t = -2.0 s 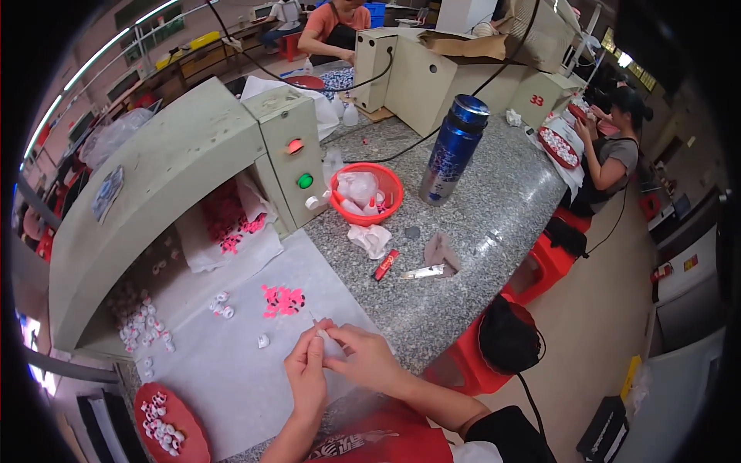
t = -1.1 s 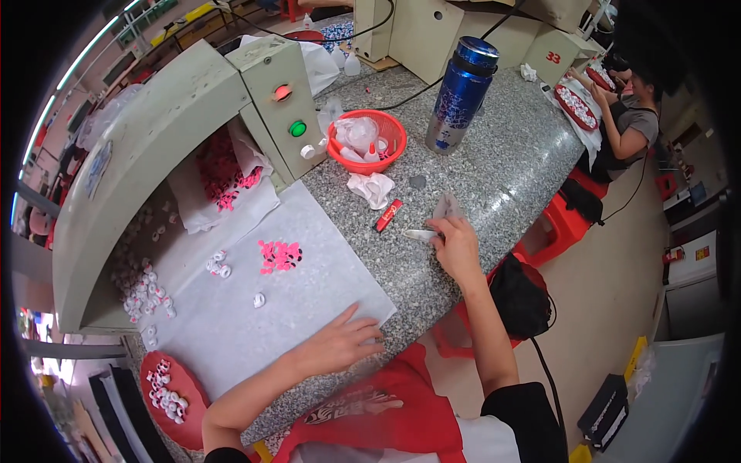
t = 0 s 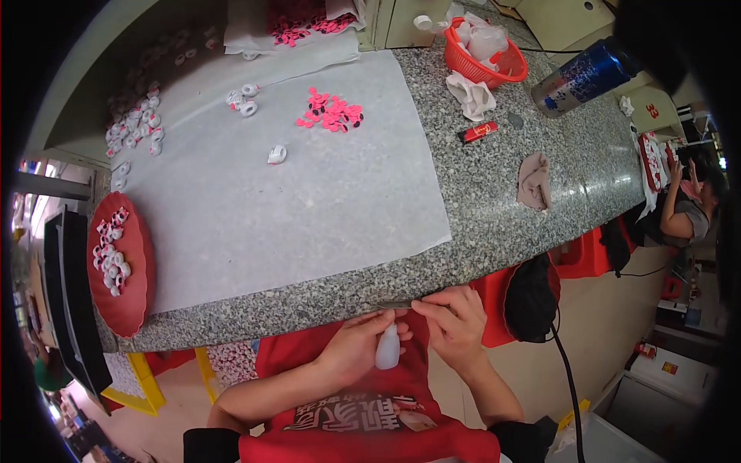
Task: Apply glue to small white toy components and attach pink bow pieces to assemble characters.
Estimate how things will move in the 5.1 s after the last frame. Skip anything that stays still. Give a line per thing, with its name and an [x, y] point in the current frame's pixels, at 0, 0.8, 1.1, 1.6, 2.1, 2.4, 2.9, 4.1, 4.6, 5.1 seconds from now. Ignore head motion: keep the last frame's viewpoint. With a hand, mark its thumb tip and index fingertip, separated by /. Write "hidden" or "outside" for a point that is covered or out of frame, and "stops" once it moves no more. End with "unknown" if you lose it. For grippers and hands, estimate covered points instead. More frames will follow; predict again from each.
thin metal blade: [395, 304] [396, 303] [396, 299] [396, 297] [398, 303] [398, 300] [395, 306] [515, 167] [515, 167] hidden
brownish-grey wiping cloth: [534, 182] [534, 182] [534, 182] [534, 182] [534, 182] [534, 182] [534, 182] [374, 262] [508, 163] [502, 165]
left hand: [388, 313]/[402, 311] [389, 314]/[401, 314] [391, 315]/[402, 315] [392, 316]/[400, 314] [392, 318]/[398, 315] [394, 315]/[398, 314] [395, 314]/[396, 314] [392, 267]/[397, 259] [347, 264]/[350, 262] [364, 340]/[369, 341]
right hand: [433, 310]/[420, 303] [427, 312]/[418, 308] [429, 310]/[418, 305] [430, 311]/[418, 304] [430, 312]/[420, 306] [430, 310]/[420, 306] [426, 313]/[417, 307] [412, 270]/[410, 240] [543, 183]/[553, 170] [320, 260]/[313, 252]

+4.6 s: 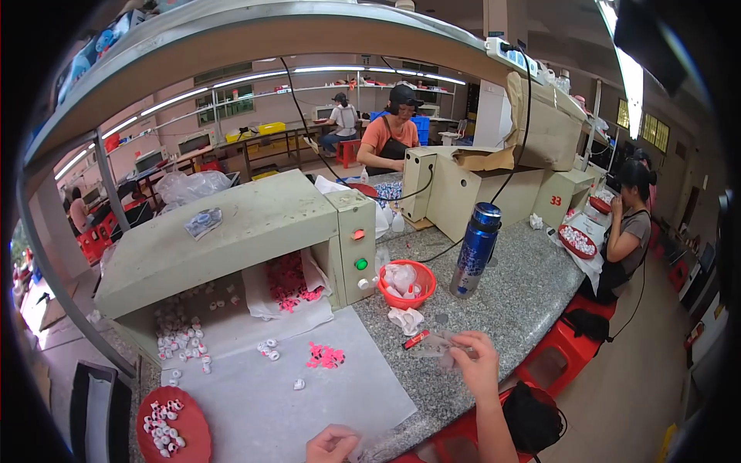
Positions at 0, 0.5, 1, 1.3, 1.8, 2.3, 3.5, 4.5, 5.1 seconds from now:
left hand: [354, 435]/[356, 435] [364, 452]/[369, 457] [351, 424]/[357, 430] [355, 401]/[362, 406] [354, 387]/[362, 393] [346, 396]/[354, 400] [340, 395]/[353, 398] stops
right hand: [452, 353]/[455, 343] [337, 430]/[333, 429] [322, 415]/[322, 410] [340, 389]/[338, 384] [345, 372]/[341, 366] [342, 383]/[336, 375] [337, 398]/[325, 388] [334, 411]/[319, 402] [326, 415]/[309, 404]

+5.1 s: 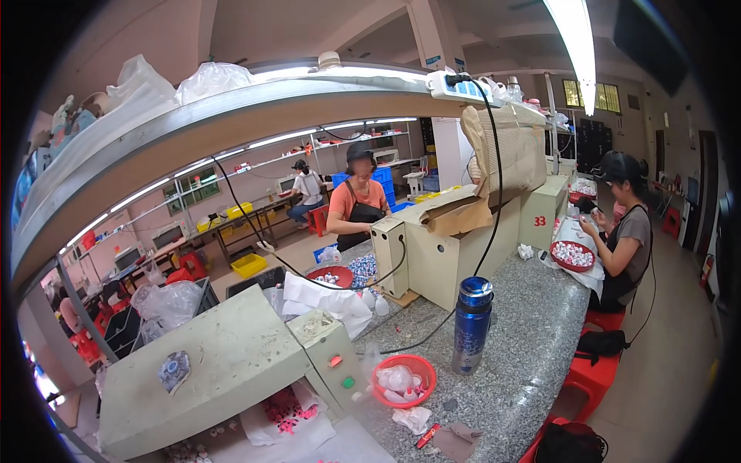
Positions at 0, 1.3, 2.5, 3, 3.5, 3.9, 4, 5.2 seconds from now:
right hand: outside outside outside [341, 457]/[316, 453] [325, 420]/[307, 424] [327, 429]/[313, 437] [322, 457]/outside outside

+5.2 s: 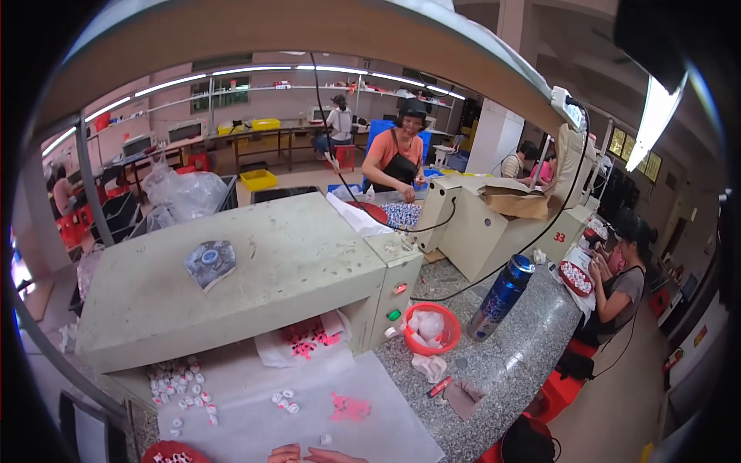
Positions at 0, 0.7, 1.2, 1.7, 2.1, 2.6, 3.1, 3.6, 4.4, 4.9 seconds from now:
small translucent glue bottle: hidden hidden [425, 409] [433, 389] hidden hidden hidden hidden hidden hidden
small bunch of white toy heads: [285, 402] [285, 402] [288, 385] hidden hidden hidden hidden hidden hidden hidden
left hand: [295, 459]/[302, 451] [328, 443]/[330, 435] [291, 396]/[276, 382] [287, 360]/[280, 358] [232, 340]/[231, 322] [231, 345]/[228, 329] [219, 350]/[213, 336] [207, 370]/[199, 358] [297, 425]/[287, 402] [284, 409]/[275, 391]
right hand: outside/[311, 454] [356, 462]/[352, 446] [417, 419]/[421, 404] [423, 400]/[431, 386] [412, 408]/[418, 400] [411, 414]/[415, 406] [419, 410]/[422, 404] [420, 415]/[425, 403] stops

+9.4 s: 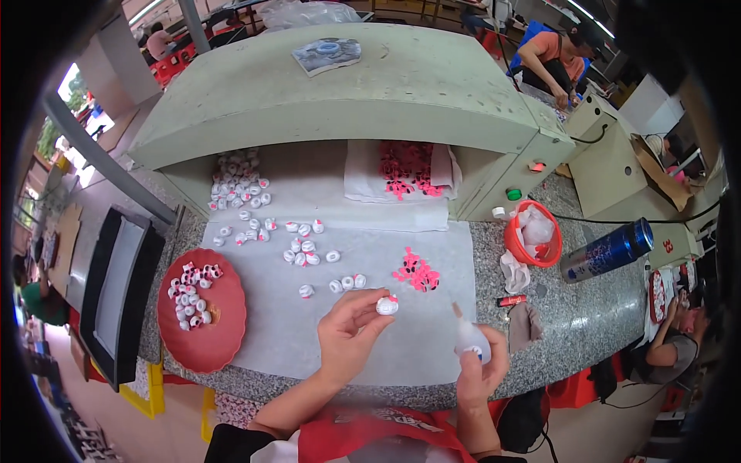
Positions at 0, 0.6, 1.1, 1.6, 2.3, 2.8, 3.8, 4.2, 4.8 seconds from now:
small translucent glue bottle: [470, 340] [424, 366] [424, 365] [422, 364] [430, 364] [433, 370] [463, 356] [492, 342] [491, 360]
white toy cat head: [387, 306] [380, 305] [379, 306] [378, 307] [377, 308] [379, 314] [367, 305] [378, 315] [409, 320]
brownish-grey wiping cloth: [524, 326] [524, 326] [524, 326] [524, 326] [524, 326] [524, 326] [524, 326] [524, 326] [454, 331]
right hand: [462, 351]/[472, 331] [415, 368]/[428, 346] [415, 366]/[427, 344] [415, 366]/[427, 344] [421, 366]/[430, 344] [427, 371]/[432, 350] [454, 358]/[460, 337] [478, 339]/[489, 335] [464, 344]/[468, 343]

